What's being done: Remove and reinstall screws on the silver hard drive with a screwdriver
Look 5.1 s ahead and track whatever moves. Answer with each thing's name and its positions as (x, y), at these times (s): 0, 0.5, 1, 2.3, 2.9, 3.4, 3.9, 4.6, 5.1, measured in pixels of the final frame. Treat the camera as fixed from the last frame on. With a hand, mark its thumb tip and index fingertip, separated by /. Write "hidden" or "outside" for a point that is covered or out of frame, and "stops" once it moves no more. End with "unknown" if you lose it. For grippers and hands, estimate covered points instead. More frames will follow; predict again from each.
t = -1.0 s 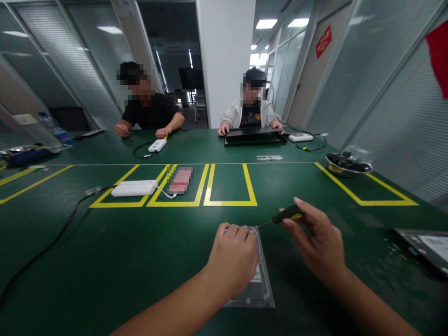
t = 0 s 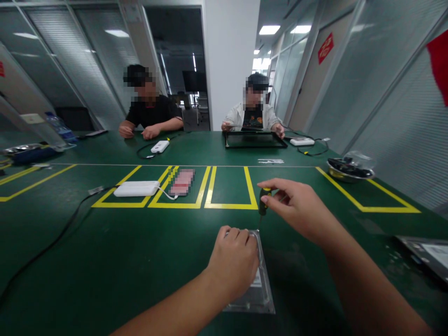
right hand: (264, 196)/(258, 188) (262, 198)/(256, 195) (262, 199)/(263, 195) (265, 200)/(260, 191) (263, 199)/(260, 194) (261, 200)/(258, 191) (274, 197)/(257, 191) (264, 197)/(263, 194) (265, 196)/(266, 193)

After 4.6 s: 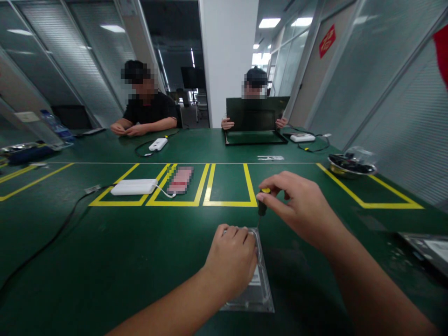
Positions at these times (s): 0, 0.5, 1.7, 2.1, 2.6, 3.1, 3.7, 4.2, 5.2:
black and yellow screwdriver: (262, 206) (264, 205) (263, 204) (263, 205) (261, 204) (263, 204) (263, 203) (262, 204) (299, 223)
right hand: (262, 194)/(261, 191) (263, 193)/(265, 190) (265, 193)/(259, 187) (265, 194)/(256, 187) (264, 195)/(258, 188) (274, 192)/(257, 186) (265, 195)/(258, 185) (266, 197)/(257, 188) (303, 229)/(304, 231)

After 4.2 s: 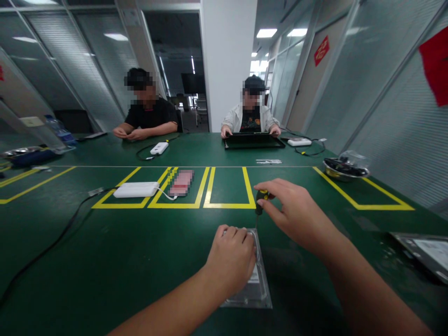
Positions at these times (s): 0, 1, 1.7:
black and yellow screwdriver: (260, 204) (295, 223) (289, 227)
right hand: (263, 198)/(255, 189) (298, 228)/(300, 230) (294, 244)/(290, 235)

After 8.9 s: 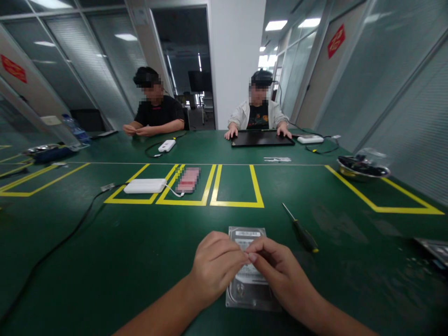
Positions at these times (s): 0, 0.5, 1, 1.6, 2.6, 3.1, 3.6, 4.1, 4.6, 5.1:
left hand: (245, 258)/(251, 260) (244, 259)/(249, 260) (236, 250)/(242, 249) (229, 243)/(231, 248) (228, 233)/(228, 238) (232, 240)/(233, 243) (233, 242)/(236, 242) (232, 242)/(237, 242) (231, 242)/(235, 243) (228, 245)/(233, 245)
right hand: (249, 253)/(247, 261) (252, 257)/(247, 267) (251, 276)/(240, 249) (253, 274)/(243, 274) stops

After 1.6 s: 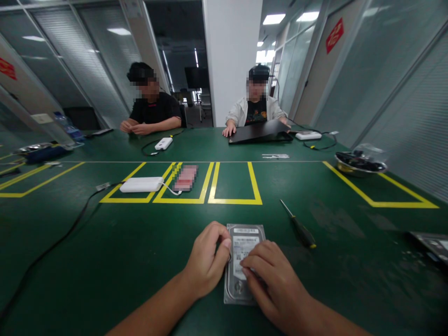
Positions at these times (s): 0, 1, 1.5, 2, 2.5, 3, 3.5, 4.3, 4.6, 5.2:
left hand: (226, 240)/(228, 246) (226, 230)/(226, 236) (229, 237)/(230, 241) (231, 239)/(234, 240) (229, 240)/(235, 239) (228, 239)/(232, 240) (226, 242)/(230, 242) (227, 239)/(228, 241) (230, 243)/(231, 246) (229, 243)/(230, 247)

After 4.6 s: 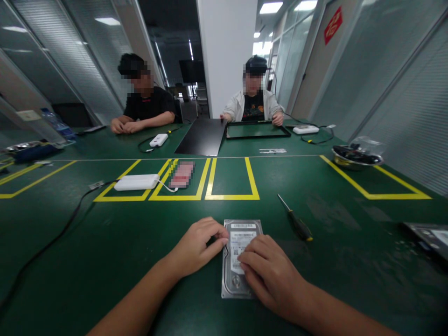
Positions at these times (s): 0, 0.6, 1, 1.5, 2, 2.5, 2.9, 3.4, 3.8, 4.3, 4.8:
left hand: (227, 239)/(228, 242) (225, 239)/(227, 243) (226, 240)/(226, 243) (225, 239)/(225, 242) (226, 241)/(225, 244) (226, 244)/(223, 248) (226, 246)/(224, 251) (224, 243)/(223, 247) (223, 245)/(223, 248) (223, 252)/(224, 258) (224, 254)/(224, 258)

